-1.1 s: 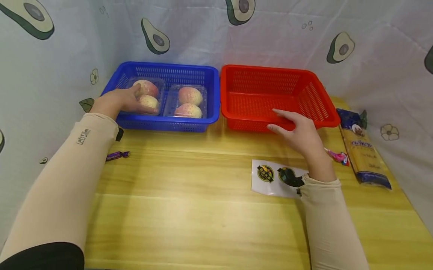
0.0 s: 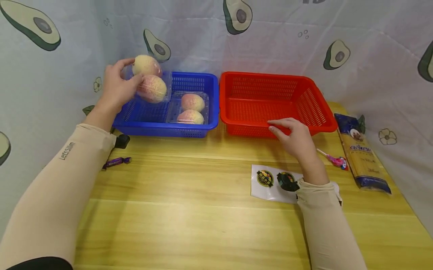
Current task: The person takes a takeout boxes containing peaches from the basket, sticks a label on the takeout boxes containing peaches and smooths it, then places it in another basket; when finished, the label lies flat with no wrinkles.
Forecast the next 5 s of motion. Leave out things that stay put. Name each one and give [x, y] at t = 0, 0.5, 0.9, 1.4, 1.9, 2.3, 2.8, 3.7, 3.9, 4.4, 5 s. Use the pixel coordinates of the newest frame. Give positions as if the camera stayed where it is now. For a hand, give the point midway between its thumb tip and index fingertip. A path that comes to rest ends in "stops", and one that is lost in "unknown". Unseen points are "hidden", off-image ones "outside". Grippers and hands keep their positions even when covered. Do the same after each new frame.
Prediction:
clear plastic box of two peaches: [150, 78] [206, 140] [219, 169] stops
round black and gold label: [265, 178] [265, 178] [265, 178] [265, 178] [263, 177] [263, 178] [264, 175] [225, 162] [223, 162] stops
left hand: [144, 65] [197, 111] [215, 145] [216, 151] [216, 152] [216, 152] [215, 157] stops
right hand: [278, 126] [278, 126] [277, 126] [280, 128] [270, 176] [271, 179] [271, 175] [231, 157] [228, 158] [225, 162] [235, 165]

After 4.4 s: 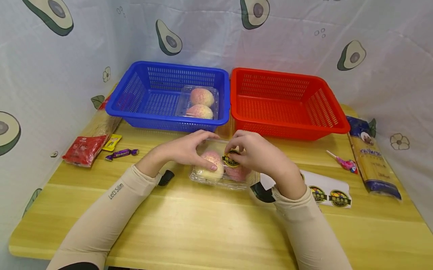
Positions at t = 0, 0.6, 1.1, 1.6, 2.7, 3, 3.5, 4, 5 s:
clear plastic box of two peaches: [223, 165] [224, 166] [223, 165] [224, 166] [225, 166] [227, 164] [253, 144] [271, 93] [256, 102]
round black and gold label: [231, 158] [232, 158] [230, 159] [232, 159] [234, 162] [234, 161] [262, 138] [280, 84] [259, 99]
left hand: [225, 153] [226, 154] [226, 154] [226, 153] [134, 90] [133, 97] unknown
right hand: [235, 159] [245, 163] [242, 161] [243, 162] [252, 162] [254, 161] [285, 138] [297, 83] [277, 106]

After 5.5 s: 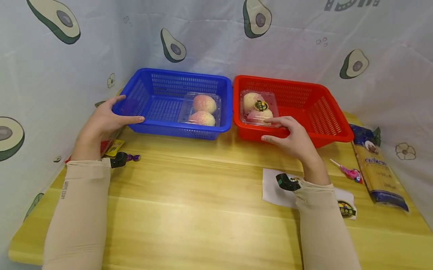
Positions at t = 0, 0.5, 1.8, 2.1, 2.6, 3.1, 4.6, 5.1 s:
clear plastic box of two peaches: [202, 110] [202, 110] [207, 86] [223, 143] [229, 171] stops
left hand: [139, 104] [167, 100] [206, 74] [221, 118] [228, 150] [227, 159] [225, 167] [225, 167]
right hand: [274, 130] [273, 130] [274, 132] [274, 132] [274, 131] [273, 131] [310, 189] [308, 191]

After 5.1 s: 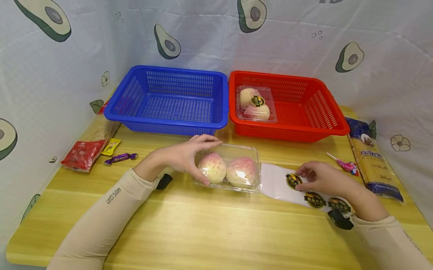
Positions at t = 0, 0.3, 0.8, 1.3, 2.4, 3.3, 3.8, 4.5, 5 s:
round black and gold label: [294, 181] [296, 182] [276, 155] [240, 160] stops
right hand: [305, 185] [310, 182] [288, 154] [248, 157] [247, 164] [255, 162] stops

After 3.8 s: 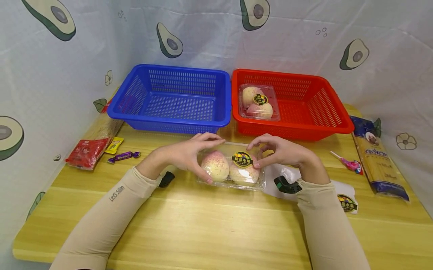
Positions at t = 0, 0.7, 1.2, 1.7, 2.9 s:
clear plastic box of two peaches: [230, 166] [231, 166] [231, 166] [231, 167] [305, 98]
round black and gold label: [242, 159] [242, 159] [242, 161] [239, 162] [312, 90]
left hand: [226, 162] [171, 105] [137, 97] unknown
right hand: [260, 159] [261, 158] [261, 160] [262, 159] [338, 88]

